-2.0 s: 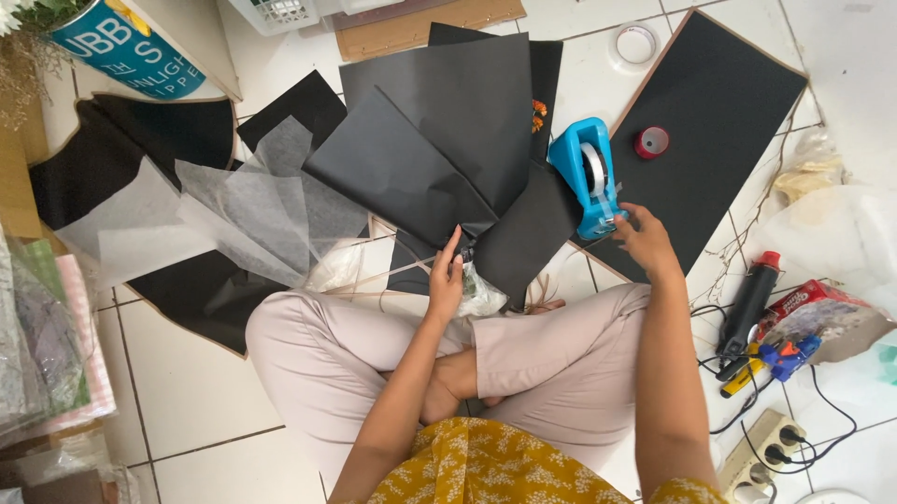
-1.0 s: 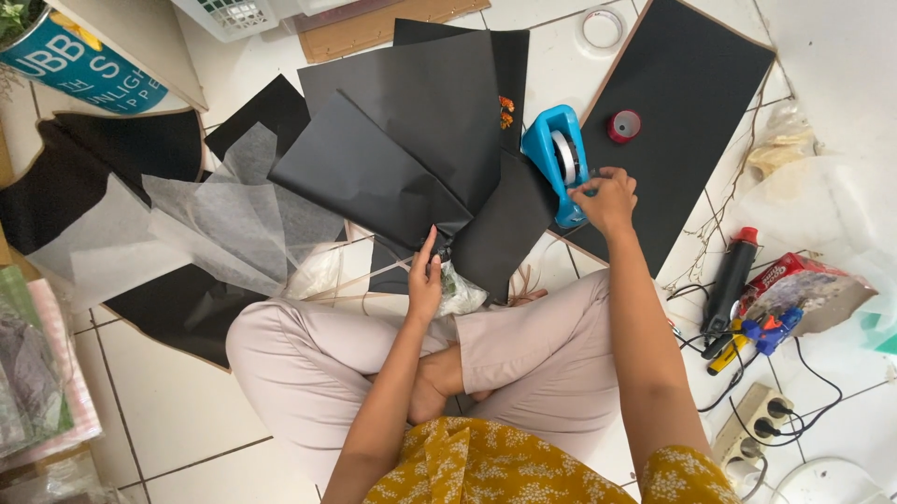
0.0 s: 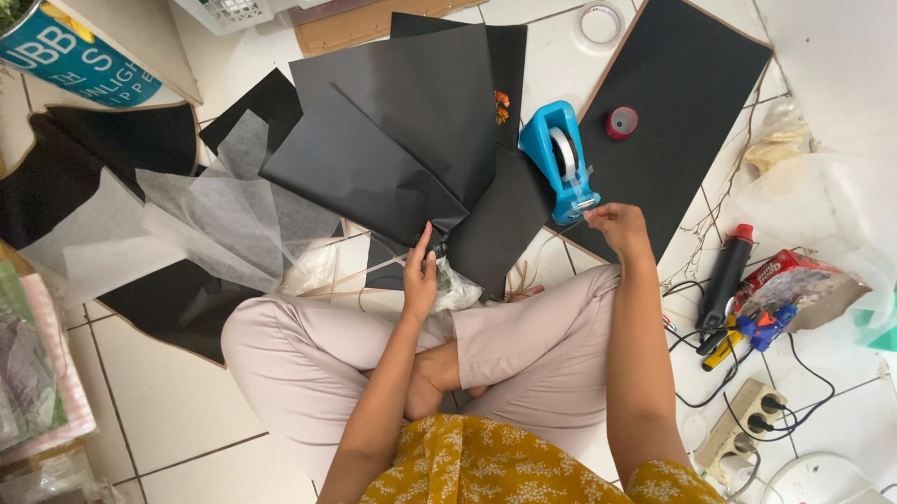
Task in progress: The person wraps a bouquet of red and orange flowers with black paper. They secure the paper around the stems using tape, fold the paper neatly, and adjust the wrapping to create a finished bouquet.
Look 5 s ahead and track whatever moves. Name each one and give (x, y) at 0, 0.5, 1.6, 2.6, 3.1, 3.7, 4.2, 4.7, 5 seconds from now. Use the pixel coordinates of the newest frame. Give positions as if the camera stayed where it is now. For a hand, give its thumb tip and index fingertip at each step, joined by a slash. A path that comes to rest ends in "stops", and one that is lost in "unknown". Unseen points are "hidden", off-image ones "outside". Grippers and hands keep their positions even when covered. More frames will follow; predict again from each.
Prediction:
bouquet of red and orange flowers in black paper: (399, 137) (399, 134) (400, 135) (399, 135) (394, 129) (392, 125) (384, 119) (379, 116) (376, 115)
right hand: (589, 220)/(589, 215) (593, 215)/(595, 211) (461, 209)/(481, 181) (446, 237)/(462, 213) (445, 229)/(472, 223) (446, 248)/(440, 239) (454, 254)/(436, 235) (450, 250)/(434, 225) (458, 250)/(439, 224)

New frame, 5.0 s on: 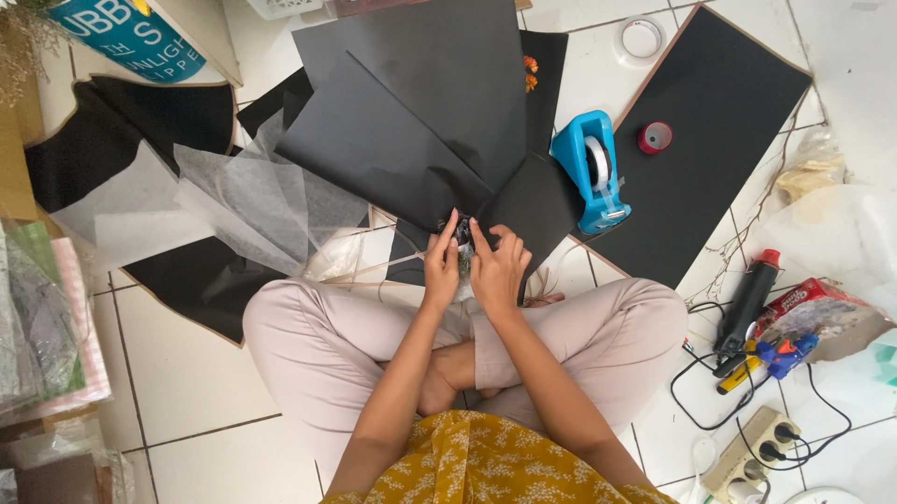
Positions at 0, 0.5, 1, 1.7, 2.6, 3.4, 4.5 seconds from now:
right hand: (485, 249)/(469, 222) (481, 248)/(472, 219) (474, 250)/(471, 223) (604, 226)/(612, 211) (622, 222)/(628, 222) (475, 225)/(494, 198) (478, 243)/(476, 219)

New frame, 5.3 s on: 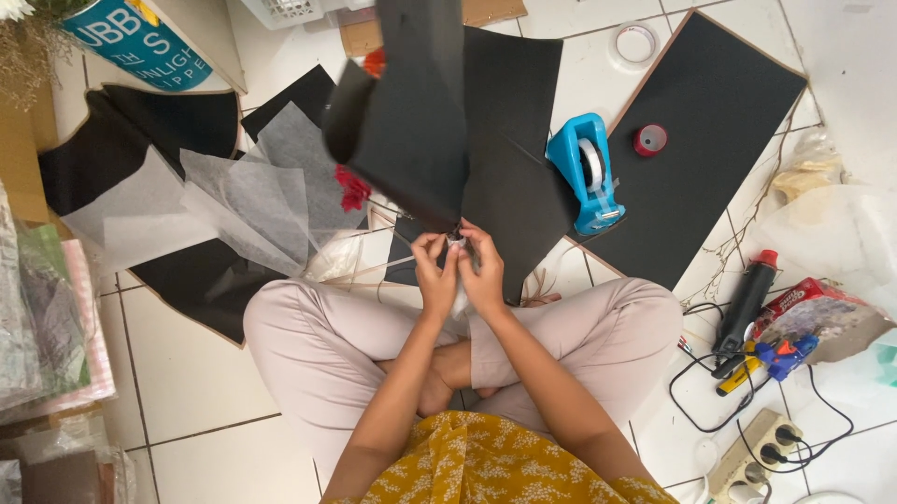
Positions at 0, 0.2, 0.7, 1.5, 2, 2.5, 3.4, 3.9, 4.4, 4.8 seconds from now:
bouquet of red and orange flowers in black paper: (404, 126) (418, 133) (469, 134) (443, 173) (446, 171) (445, 167) (438, 97) (417, 43) (401, 56) (401, 56)
black wrapping paper sheet: (512, 217) (512, 217) (512, 217) (512, 217) (512, 217) (512, 217) (512, 217) (512, 217) (512, 217) (478, 177)
left hand: (454, 246)/(436, 240) (454, 246)/(449, 240) (459, 249)/(452, 239) (452, 257)/(448, 247) (452, 256)/(449, 249) (450, 255)/(448, 245) (442, 198)/(440, 189) (423, 124)/(422, 115) (432, 157)/(425, 145) (454, 247)/(443, 227)
right hand: (461, 248)/(459, 229) (465, 247)/(466, 230) (460, 245)/(469, 234) (454, 258)/(458, 245) (457, 256)/(460, 245) (454, 254)/(456, 244) (449, 197)/(450, 187) (430, 125)/(430, 111) (448, 161)/(446, 150) (463, 278)/(477, 236)

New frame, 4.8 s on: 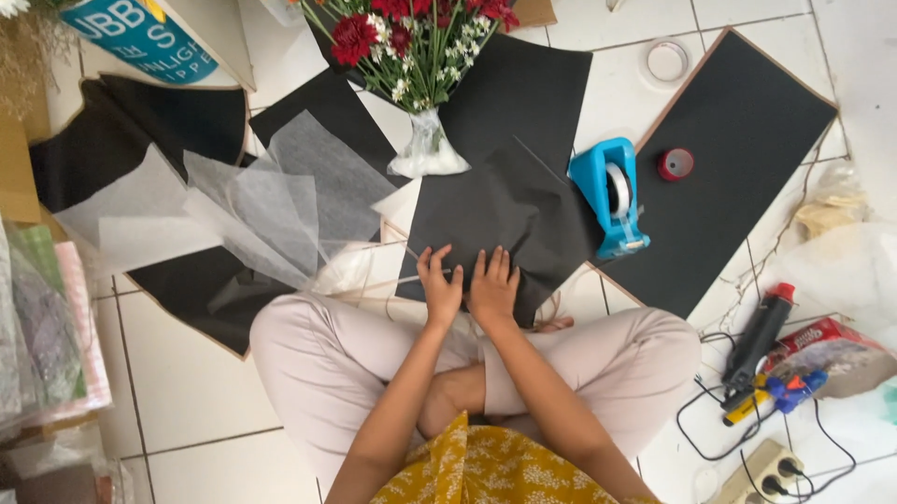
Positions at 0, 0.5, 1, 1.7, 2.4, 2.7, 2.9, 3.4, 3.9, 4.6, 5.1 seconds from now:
black wrapping paper sheet: (498, 224) (493, 238) (466, 252) (440, 254) (429, 264) stops
left hand: (459, 266)/(449, 245) (465, 288)/(459, 267) (432, 303)/(408, 266) (427, 308)/(392, 271) (427, 316)/(395, 269) (432, 311)/(412, 269) (440, 311)/(430, 264) (447, 309)/(436, 261) stops
right hand: (467, 296)/(483, 254) (465, 298)/(465, 283) (448, 332)/(441, 308) (454, 302)/(454, 297) (443, 310)/(447, 308) (456, 299)/(463, 294) (456, 297)/(463, 292) (462, 297)/(469, 293) (467, 297)/(473, 296) (556, 290)/(555, 289) (613, 253)/(617, 250)

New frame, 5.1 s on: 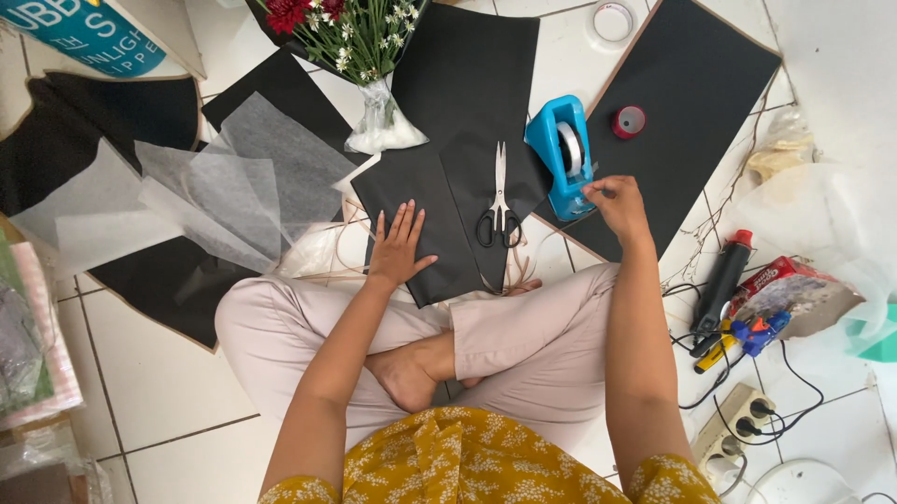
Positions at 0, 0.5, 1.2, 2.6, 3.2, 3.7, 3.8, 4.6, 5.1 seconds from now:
right hand: (586, 190)/(590, 187) (591, 211)/(592, 211) (602, 212)/(600, 210) (451, 261)/(441, 224) (451, 252)/(444, 220) (451, 237)/(446, 230) (453, 243)/(449, 214) (456, 256)/(461, 242) (466, 282)/(471, 250)

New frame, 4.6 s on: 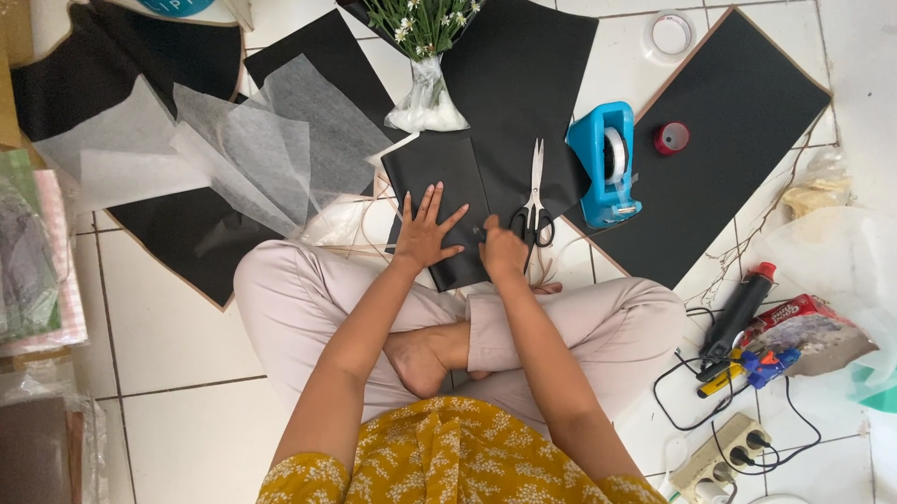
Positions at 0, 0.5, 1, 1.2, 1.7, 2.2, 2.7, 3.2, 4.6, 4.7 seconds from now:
bouquet of red and orange flowers in black paper: (422, 21) (422, 21) (422, 21) (422, 21) (422, 21) outside outside (465, 8) (466, 160) (467, 158)
black wrapping paper sheet: (443, 206) (443, 206) (443, 206) (435, 206) (439, 209) (386, 190) (380, 198) (385, 194) (385, 174) (383, 174)
left hand: (464, 249)/(468, 206) (461, 247)/(466, 205) (461, 247)/(466, 205) (456, 245)/(457, 203) (444, 254)/(443, 233) (397, 235)/(389, 213) (403, 231)/(391, 209) (406, 235)/(400, 214) (450, 241)/(424, 224) (448, 241)/(424, 231)
right hand: (482, 245)/(489, 231) (485, 272)/(494, 241) (473, 258)/(478, 250) (461, 254)/(459, 230) (453, 254)/(448, 235) (439, 153)/(440, 139) (435, 104)/(442, 93) (461, 146)/(469, 143) (459, 255)/(464, 248) (459, 253)/(464, 246)

